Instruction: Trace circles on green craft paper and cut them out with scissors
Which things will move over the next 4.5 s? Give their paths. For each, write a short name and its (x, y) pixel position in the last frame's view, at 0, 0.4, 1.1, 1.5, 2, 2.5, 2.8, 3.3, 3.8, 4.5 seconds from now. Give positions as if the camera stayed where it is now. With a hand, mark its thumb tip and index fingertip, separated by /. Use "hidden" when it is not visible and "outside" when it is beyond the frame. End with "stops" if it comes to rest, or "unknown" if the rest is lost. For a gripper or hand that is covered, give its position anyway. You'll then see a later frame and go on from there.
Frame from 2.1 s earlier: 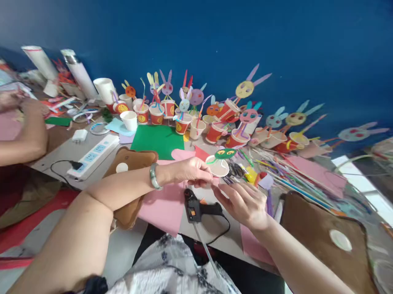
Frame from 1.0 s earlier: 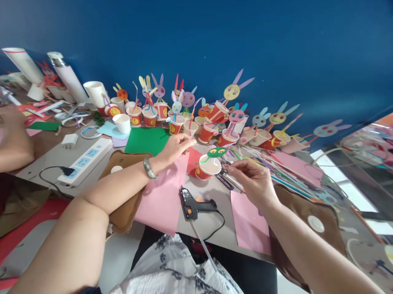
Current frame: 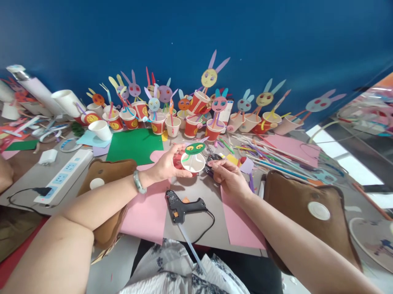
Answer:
left hand: (194, 176)/(191, 150) (195, 164)/(193, 154) (197, 155)/(196, 155) (199, 155)/(196, 154) (200, 155)/(198, 153) (199, 156)/(199, 153) (200, 157)/(198, 155) stops
right hand: (213, 163)/(215, 167) (213, 163)/(215, 168) (215, 162)/(216, 166) (213, 162)/(214, 166) (213, 161)/(215, 166) (212, 163)/(214, 167) (210, 161)/(213, 167) (208, 162)/(212, 167) (207, 163)/(207, 164) (207, 162)/(208, 161)

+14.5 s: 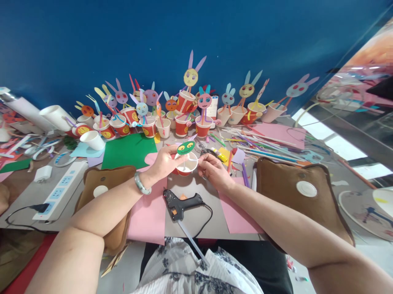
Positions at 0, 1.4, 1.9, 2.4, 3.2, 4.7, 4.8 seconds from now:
left hand: (189, 155)/(189, 154) (189, 154)/(188, 154) (190, 155)/(190, 153) (191, 157)/(187, 154) (185, 148)/(183, 154) (188, 178)/(188, 157) (187, 178)/(187, 156)
right hand: (197, 160)/(200, 162) (196, 159)/(199, 163) (197, 163)/(198, 161) (192, 171)/(196, 159) (188, 174)/(190, 158) (194, 171)/(194, 162) (194, 170)/(195, 162)

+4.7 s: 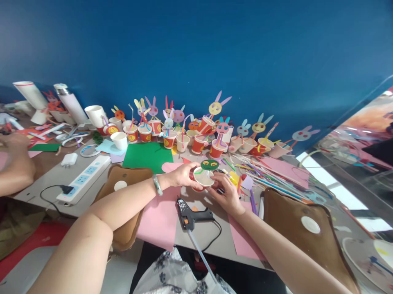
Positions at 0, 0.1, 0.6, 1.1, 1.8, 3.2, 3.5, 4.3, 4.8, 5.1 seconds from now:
red paper cup with green bunny face: (202, 176) (202, 176) (200, 179) (216, 172) (299, 143) (280, 154) stops
left hand: (205, 191)/(205, 172) (203, 191)/(204, 171) (199, 187)/(203, 162) unknown
right hand: (208, 186)/(210, 178) (208, 186)/(210, 178) (206, 190)/(209, 186) (225, 182)/(229, 178) (303, 152)/(313, 150) (285, 159)/(293, 155) (287, 161)/(289, 160) unknown

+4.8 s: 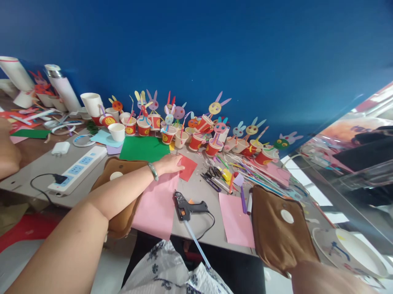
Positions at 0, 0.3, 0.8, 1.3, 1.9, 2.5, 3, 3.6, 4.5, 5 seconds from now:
left hand: (184, 168)/(181, 163) (183, 168)/(181, 160) (164, 159)/(162, 157) (167, 156)/(163, 153) (170, 157)/(163, 152) (161, 159)/(162, 156) (149, 161)/(157, 153) (159, 157)/(162, 158) (153, 152)/(151, 150) (161, 161)/(155, 155)

